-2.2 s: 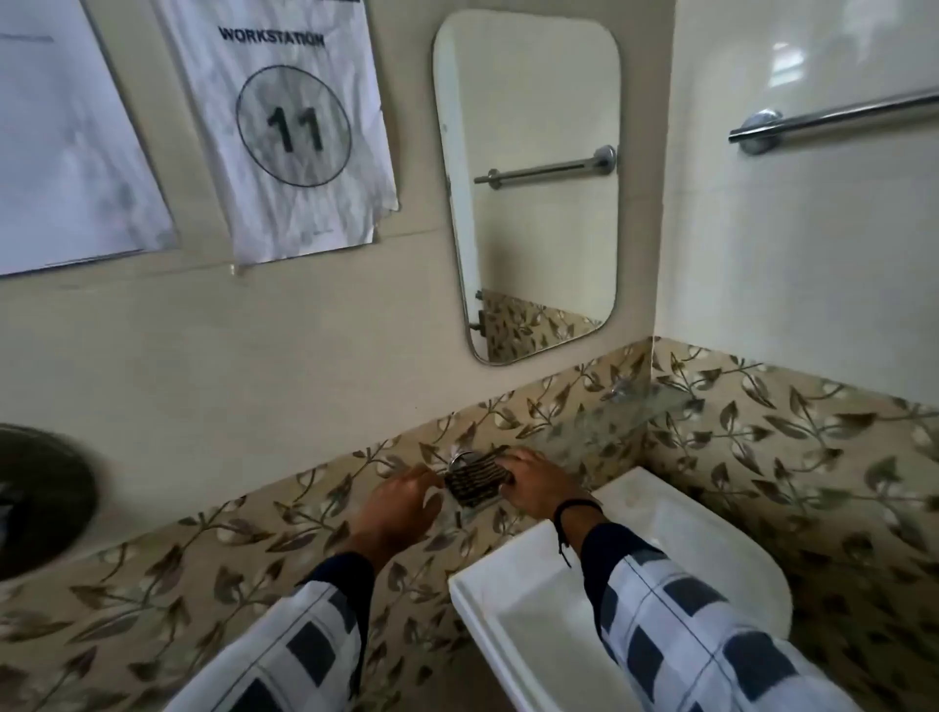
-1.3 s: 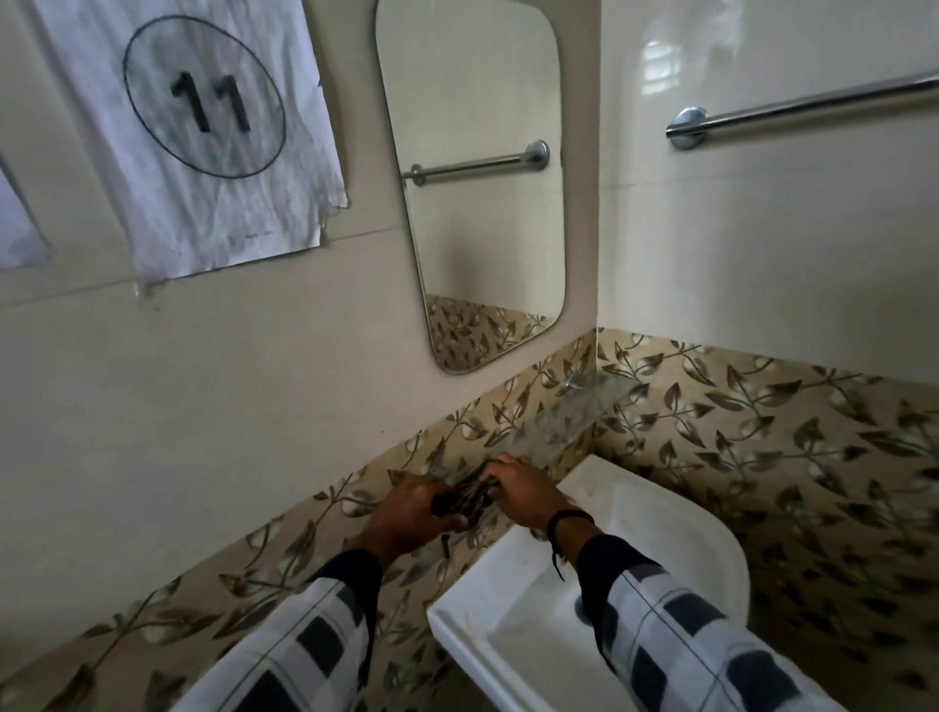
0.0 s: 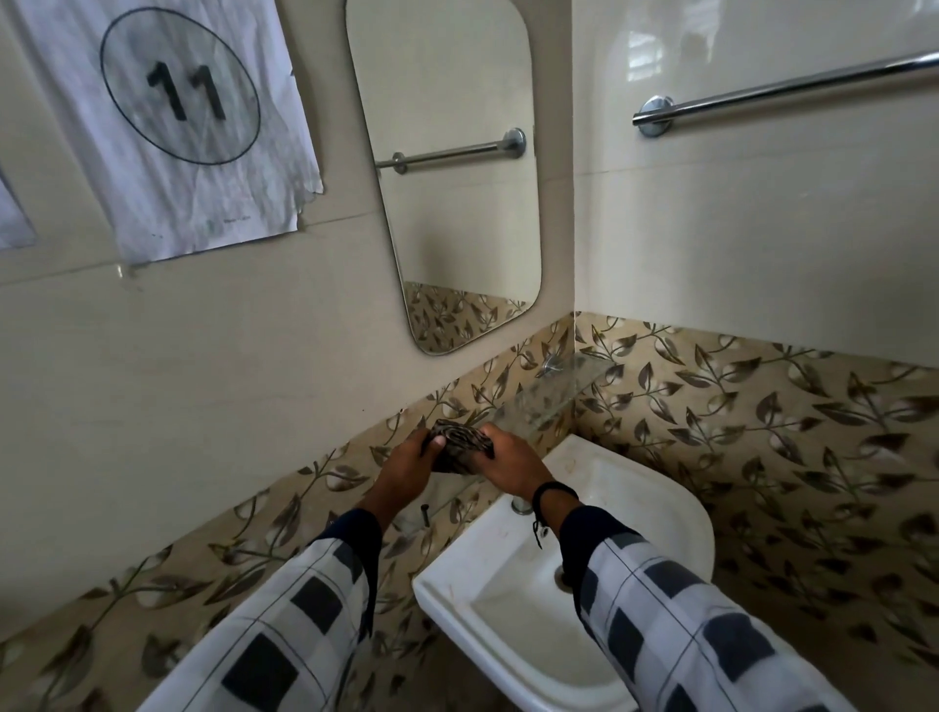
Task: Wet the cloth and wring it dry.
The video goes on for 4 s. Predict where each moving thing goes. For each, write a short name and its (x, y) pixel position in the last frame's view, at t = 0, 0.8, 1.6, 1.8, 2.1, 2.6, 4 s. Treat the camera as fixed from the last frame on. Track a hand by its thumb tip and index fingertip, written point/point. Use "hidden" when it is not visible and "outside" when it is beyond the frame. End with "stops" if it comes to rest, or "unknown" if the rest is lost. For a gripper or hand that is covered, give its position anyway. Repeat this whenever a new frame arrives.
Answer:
dark checked cloth: (458, 446) (476, 475) (492, 468) (494, 477) (507, 477) (533, 515) (516, 623)
left hand: (440, 438)/(440, 439) (449, 463)/(453, 454) (486, 472)/(472, 452) (475, 460)/(478, 447) (499, 450)/(502, 431) (520, 475)/(522, 472) (512, 599)/(519, 600)
right hand: (473, 451)/(477, 443) (471, 473)/(484, 475) (503, 468)/(501, 459) (490, 487)/(497, 466) (500, 484)/(506, 460) (536, 500)/(542, 484) (527, 562)/(520, 601)

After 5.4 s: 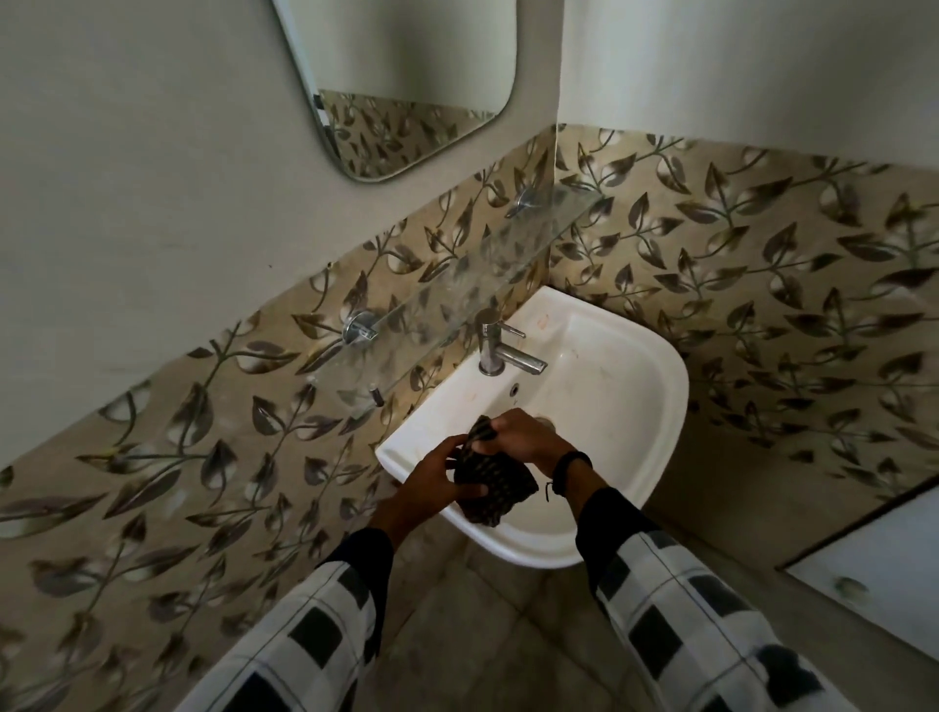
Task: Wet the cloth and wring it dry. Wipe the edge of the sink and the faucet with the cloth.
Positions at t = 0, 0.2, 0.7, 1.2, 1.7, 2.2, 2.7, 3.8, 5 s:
dark checked cloth: (493, 477) (476, 469) (476, 458) (472, 459) (477, 435) (482, 380) (472, 400) (473, 388) (470, 384)
left hand: (487, 491)/(473, 444) (488, 481)/(471, 447) (487, 462)/(481, 443) (477, 449)/(477, 445) (471, 434)/(462, 425) (438, 459)/(423, 412) (431, 467)/(423, 412) stops
right hand: (473, 449)/(480, 450) (470, 432)/(485, 407) (463, 423)/(472, 410) (472, 424)/(477, 401) (483, 413)/(486, 413) (478, 388)/(480, 369) (459, 423)/(461, 399) (473, 389)/(478, 391) (457, 399)/(461, 380)

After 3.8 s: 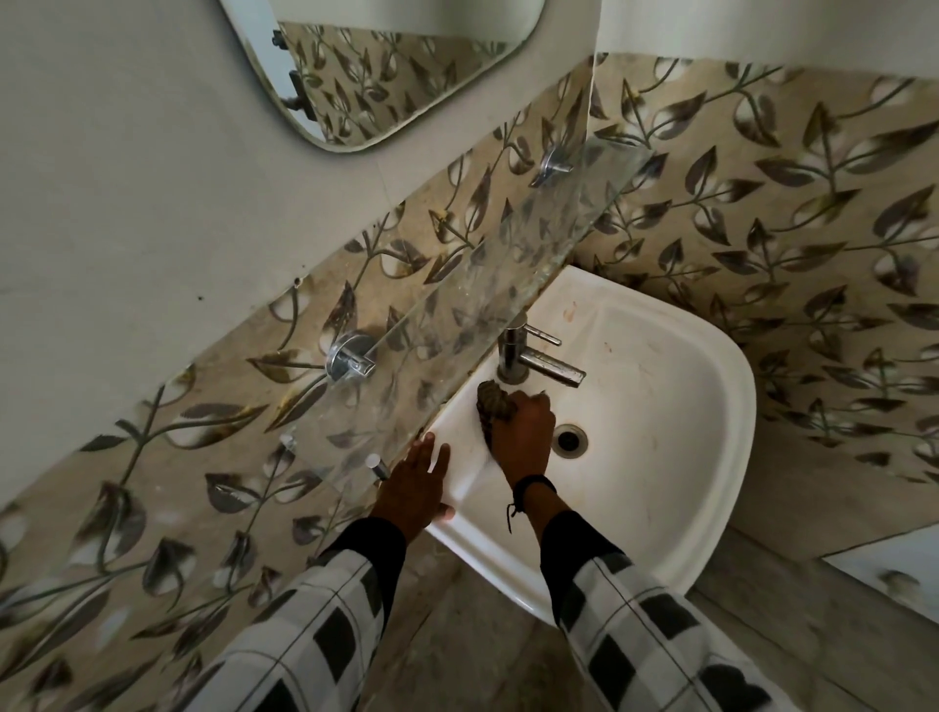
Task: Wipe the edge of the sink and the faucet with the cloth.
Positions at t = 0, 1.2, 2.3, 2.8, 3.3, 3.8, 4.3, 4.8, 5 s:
right hand: (499, 410)/(504, 411) (479, 422)/(482, 394) (462, 411)/(485, 372) (468, 416)/(482, 382) (474, 433)/(480, 399) (485, 421)/(487, 389) (495, 428)/(517, 394) (502, 411)/(522, 381) (503, 414)/(519, 384)

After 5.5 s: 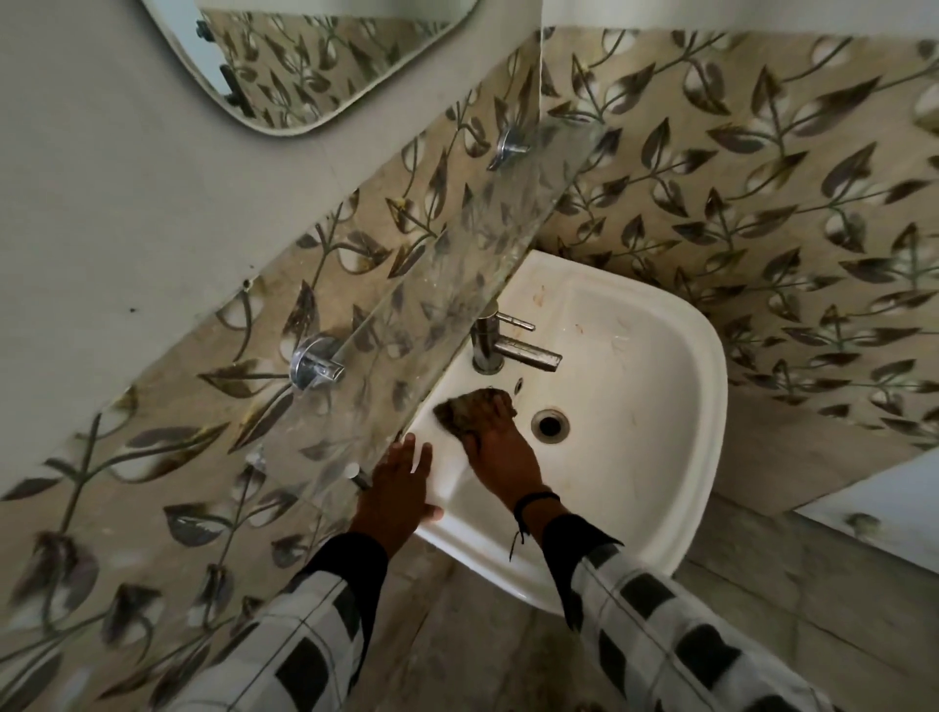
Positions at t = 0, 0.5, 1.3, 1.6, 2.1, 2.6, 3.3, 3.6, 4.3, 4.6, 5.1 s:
dark checked cloth: (469, 411) (481, 396) (467, 401) (465, 395) (444, 440) (462, 397) (462, 403) (450, 423) (452, 431) (450, 437) (460, 404)
left hand: (439, 508)/(422, 439) (440, 510)/(423, 440) (437, 518)/(411, 456) (434, 522)/(394, 461) stops
right hand: (469, 433)/(467, 400) (470, 422)/(467, 391) (445, 426)/(447, 392) (441, 419)/(447, 379) (436, 464)/(433, 432) (449, 425)/(445, 394) (450, 435)/(448, 403) (439, 445)/(439, 416) (436, 454)/(437, 427) (442, 456)/(436, 428) (449, 428)/(449, 399)

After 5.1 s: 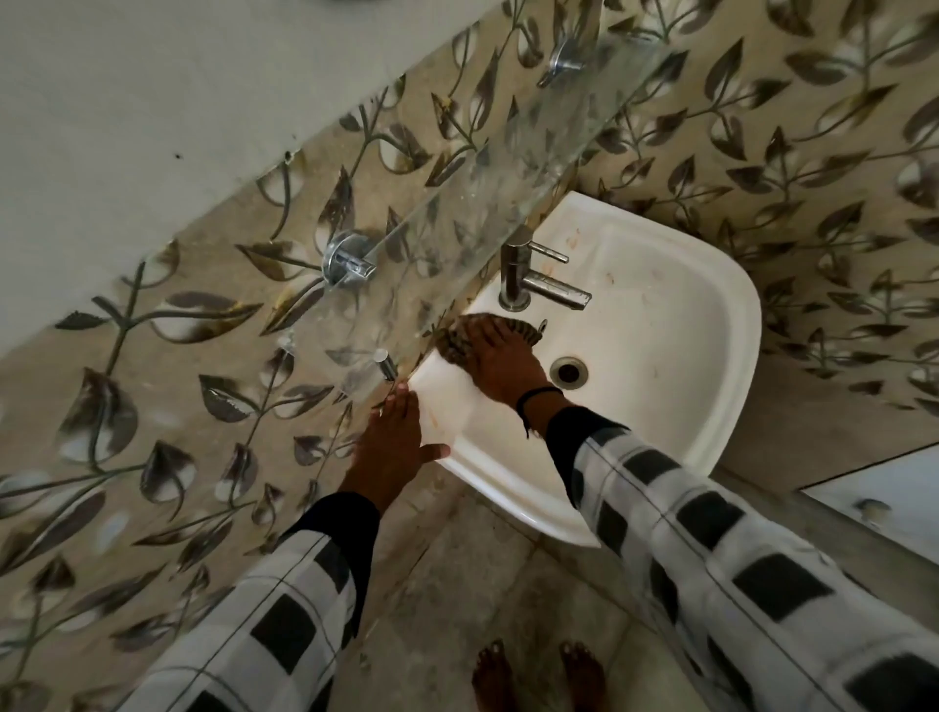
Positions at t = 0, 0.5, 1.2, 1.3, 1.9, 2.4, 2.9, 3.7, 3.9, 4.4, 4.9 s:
dark checked cloth: (483, 336) (493, 324) (506, 391) (513, 371) (446, 388) (450, 389) (466, 398) (455, 403) (453, 402) stops
left hand: (447, 444)/(408, 387) (446, 443)/(406, 385) (445, 447)/(404, 389) (446, 448)/(405, 389) (434, 475)/(400, 421) (429, 472)/(400, 425) (450, 437)/(426, 389) (470, 426)/(440, 390) (468, 422)/(435, 387) (452, 425)/(418, 394) (443, 431)/(408, 403)
right hand: (469, 359)/(471, 333) (472, 342)/(479, 306) (520, 383)/(515, 361) (523, 361)/(524, 336) (439, 414)/(428, 388) (439, 413)/(429, 376) (536, 421)/(523, 418) (514, 462)/(529, 477) (515, 465)/(526, 478) (512, 479)/(519, 463) (515, 476)/(524, 465)

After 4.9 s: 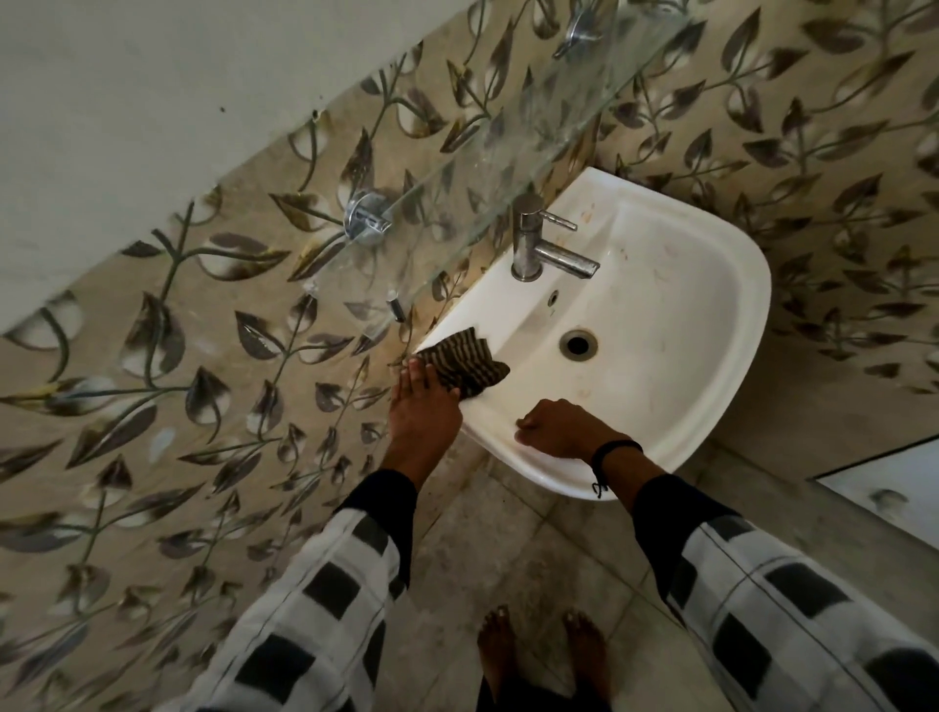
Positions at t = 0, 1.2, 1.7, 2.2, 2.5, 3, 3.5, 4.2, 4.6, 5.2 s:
dark checked cloth: (456, 364) (464, 363) (460, 366) (460, 366) (459, 365) (464, 361) (462, 360) (472, 384) (484, 408) (483, 409)
left hand: (451, 388)/(420, 362) (476, 373)/(465, 331) (475, 388)/(471, 368) (475, 387)/(465, 358) (480, 388)/(467, 357) (482, 387)/(469, 353) (478, 381)/(462, 350) (497, 400)/(477, 373) (495, 432)/(482, 414) (489, 448)/(494, 431)
right hand: (517, 432)/(527, 425) (520, 436)/(509, 402) (546, 374)/(541, 325) (568, 323)/(563, 272) (577, 344)/(568, 290) (544, 322)/(554, 258) (553, 315)/(555, 257) stops

